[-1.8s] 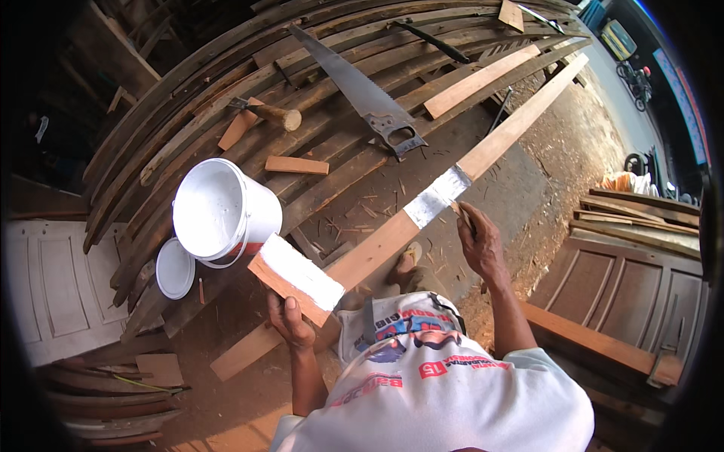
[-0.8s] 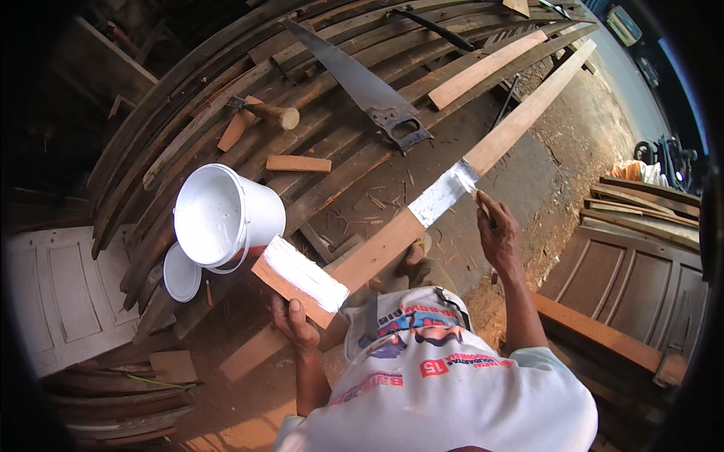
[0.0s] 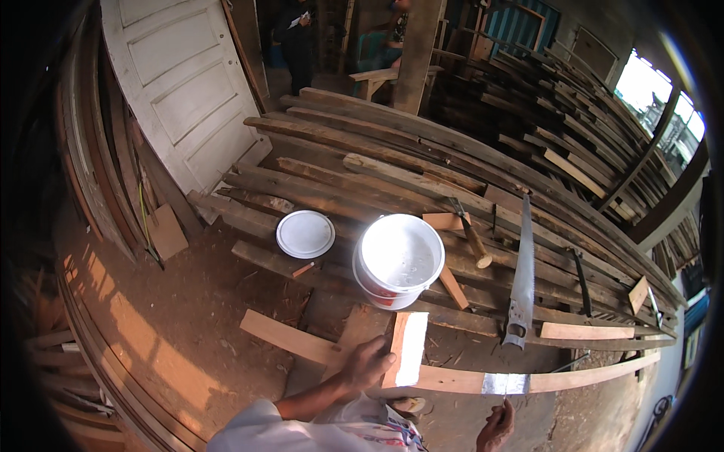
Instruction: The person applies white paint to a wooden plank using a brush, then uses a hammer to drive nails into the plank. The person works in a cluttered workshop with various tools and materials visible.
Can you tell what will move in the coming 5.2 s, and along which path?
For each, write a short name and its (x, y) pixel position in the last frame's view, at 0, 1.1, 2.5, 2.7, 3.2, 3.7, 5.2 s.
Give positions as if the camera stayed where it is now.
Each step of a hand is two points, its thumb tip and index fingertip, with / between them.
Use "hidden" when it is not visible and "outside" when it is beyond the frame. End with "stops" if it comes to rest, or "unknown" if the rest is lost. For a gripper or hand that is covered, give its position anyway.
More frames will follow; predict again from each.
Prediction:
small putty knife with wooden handle: (506, 398) (503, 398) (490, 401) (490, 401) stops
right hand: (495, 410)/(501, 402) (499, 408)/(499, 404) (489, 409)/(486, 409) (489, 409)/(485, 409) stops

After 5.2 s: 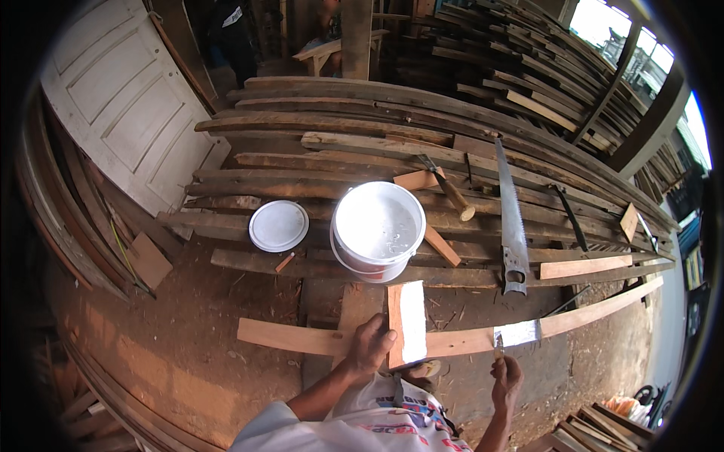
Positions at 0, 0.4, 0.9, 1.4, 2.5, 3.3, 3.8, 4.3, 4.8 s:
short wooden block coated with white glue: (407, 323) (407, 323) (407, 322) (404, 323) (390, 320) stops
small putty knife with wooden handle: (499, 351) (498, 351) (499, 350) (519, 350) (505, 368) (496, 356) stops
left hand: (394, 332)/(395, 327) (394, 333)/(394, 326) (394, 332)/(394, 327) (391, 334)/(391, 329) (377, 331)/(385, 303) stops
right hand: (502, 358)/(496, 360) (501, 358)/(496, 360) (500, 357)/(496, 359) (516, 359)/(510, 359) (505, 376)/(498, 381) (501, 367)/(502, 363) (501, 368)/(502, 367) (500, 367)/(500, 366) (505, 367)/(506, 367)

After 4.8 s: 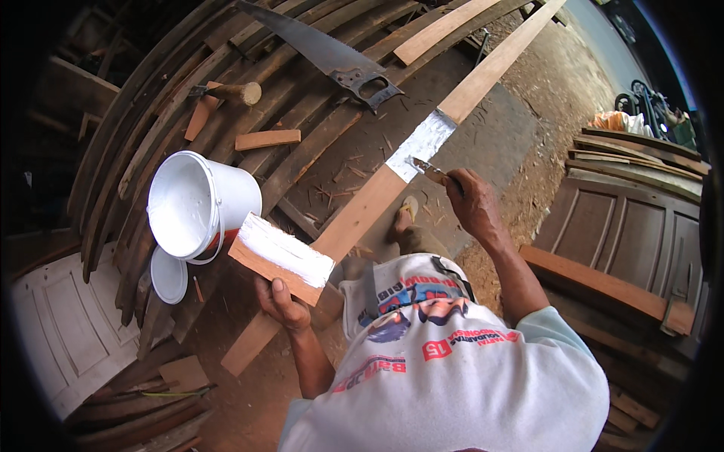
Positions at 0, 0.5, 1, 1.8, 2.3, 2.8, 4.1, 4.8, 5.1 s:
short wooden block coated with white glue: (282, 258) (280, 257) (280, 257) (281, 257) (287, 256) (291, 252) (248, 378) (240, 377) (248, 377)
small putty knife with wooden handle: (433, 173) (428, 177) (419, 184) (448, 139) (342, 117) (263, 130) (184, 289) (189, 281) (183, 316)
round white bucket lid: (169, 272) (169, 272) (169, 272) (169, 272) (169, 272) (169, 272) (169, 272) (170, 272) (155, 301)
left hand: (277, 280)/(266, 247) (279, 280)/(267, 249) (277, 282)/(269, 251) (279, 281)/(269, 247) (284, 279)/(290, 272) (285, 275)/(287, 255) (264, 385)/(254, 384) (258, 395)/(242, 380) (262, 394)/(249, 378)
right hand: (448, 181)/(451, 179) (444, 187)/(443, 184) (439, 191)/(438, 186) (460, 151)/(465, 146) (359, 140)/(359, 129) (270, 154)/(284, 154) (201, 284)/(189, 279) (198, 269)/(191, 265) (196, 300)/(185, 295)

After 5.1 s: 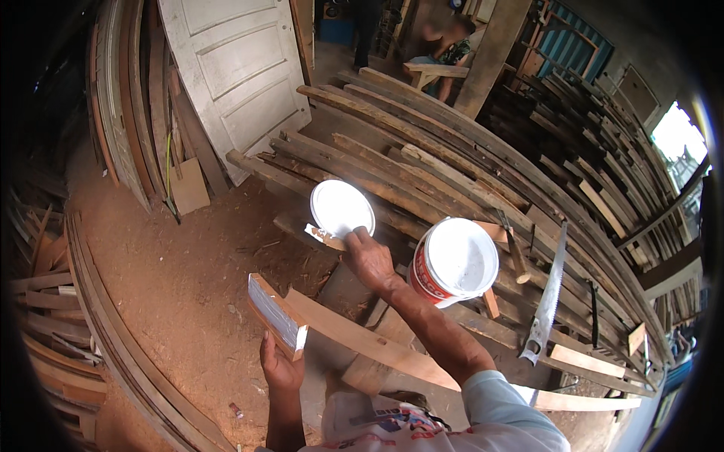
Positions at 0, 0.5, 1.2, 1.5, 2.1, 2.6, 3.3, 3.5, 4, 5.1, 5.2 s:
short wooden block coated with white glue: (277, 316) (271, 318) (265, 306) (274, 304) (293, 300) (293, 298) (303, 291) (302, 292) (304, 291) (311, 285) (310, 284)
small putty knife with wooden handle: (325, 238) (329, 263) (463, 270) (448, 287) (440, 281) (433, 288) (456, 246) (453, 247) (455, 252) stops
round white bucket lid: (343, 210) (353, 239) (476, 238) (478, 256) (470, 251) (467, 257) stops
left hand: (263, 334)/(274, 316) (258, 337)/(269, 318) (252, 324)/(260, 306) (259, 321)/(268, 301) (276, 317)/(287, 298) (276, 315)/(287, 295) (285, 308)/(298, 287) (285, 309)/(298, 289) (285, 308)/(297, 286) (299, 302)/(312, 285) (299, 300)/(313, 284)
right hand: (346, 255)/(350, 244) (359, 270)/(356, 261) (476, 287)/(483, 270) (470, 297)/(476, 287) (463, 290)/(469, 283) (457, 298)/(463, 290) (466, 267)/(467, 259) (464, 267)/(465, 258) (463, 269)/(463, 258) (465, 267)/(467, 253) (466, 267)/(468, 253)

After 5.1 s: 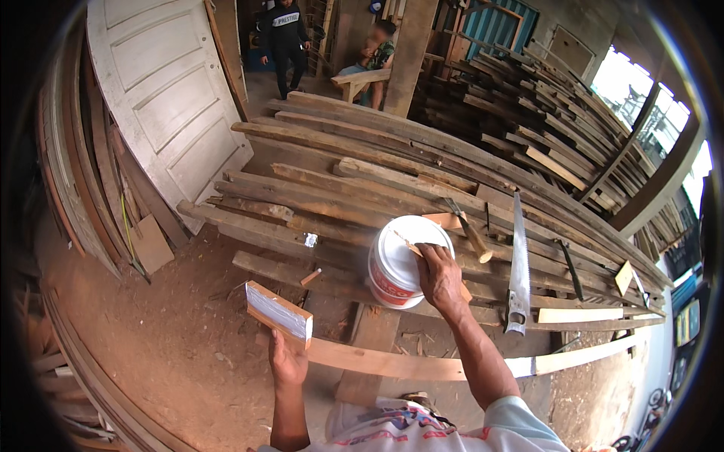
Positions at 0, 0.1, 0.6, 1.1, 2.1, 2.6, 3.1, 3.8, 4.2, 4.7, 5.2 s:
short wooden block coated with white glue: (279, 314) (278, 313) (284, 312) (285, 314) (278, 316) (252, 334) (276, 334) (315, 324) (427, 316) (484, 331) (499, 362)
small putty knife with wooden handle: (411, 245) (411, 246) (409, 240) (390, 222) (394, 318) (396, 326) (366, 328) (389, 335) stops
left hand: (273, 333)/(281, 314) (272, 331)/(281, 313) (274, 330)/(283, 311) (276, 331)/(284, 312) (269, 332)/(277, 313) (250, 347)/(251, 326) (265, 354)/(273, 334) (302, 351)/(305, 320) (420, 346)/(419, 322) (474, 353)/(475, 335) (483, 364)/(505, 349)
right hand: (421, 260)/(419, 246) (421, 261)/(420, 247) (419, 257)/(418, 244) (407, 235)/(404, 222) (413, 328)/(409, 316) (415, 334)/(412, 324) (380, 335)/(380, 326) (408, 349)/(411, 337) (447, 391)/(449, 381) (495, 405)/(495, 398) (532, 400)/(554, 380)

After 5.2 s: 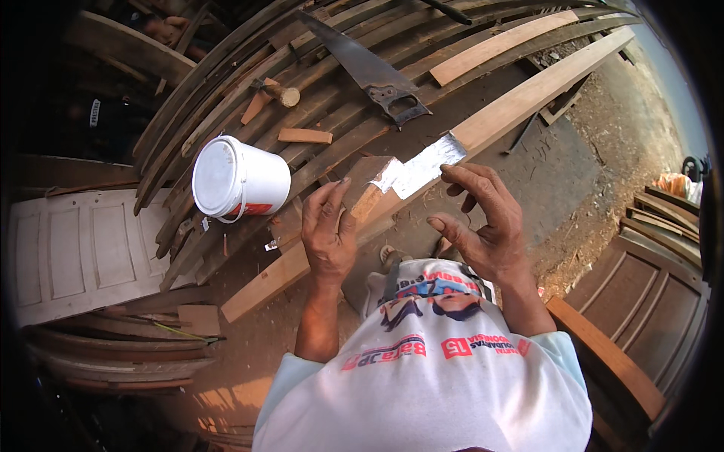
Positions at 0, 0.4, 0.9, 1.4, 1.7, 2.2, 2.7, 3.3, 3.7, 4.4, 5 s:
short wooden block coated with white glue: (364, 192) (388, 171) (441, 179) (431, 175) (402, 172) (355, 163) (417, 144) (440, 117) (429, 130) (403, 154) (397, 164)
left hand: (350, 208)/(346, 178) (378, 210)/(378, 178) (437, 214)/(447, 185) (428, 209)/(436, 183) (401, 206)/(397, 179) (360, 189)/(349, 172) (439, 161)/(415, 155) (476, 143)/(423, 122) (459, 160)/(422, 128) (431, 173)/(395, 148) (414, 193)/(370, 160)
right hand: (431, 220)/(446, 171) (436, 236)/(439, 210) (464, 194)/(456, 211) (464, 196)/(470, 158) (448, 208)/(449, 201) (464, 229)/(456, 212) (485, 170)/(465, 174) (497, 142)/(494, 153) (491, 147)/(479, 158) (462, 171)/(456, 188) (474, 131)/(468, 119)

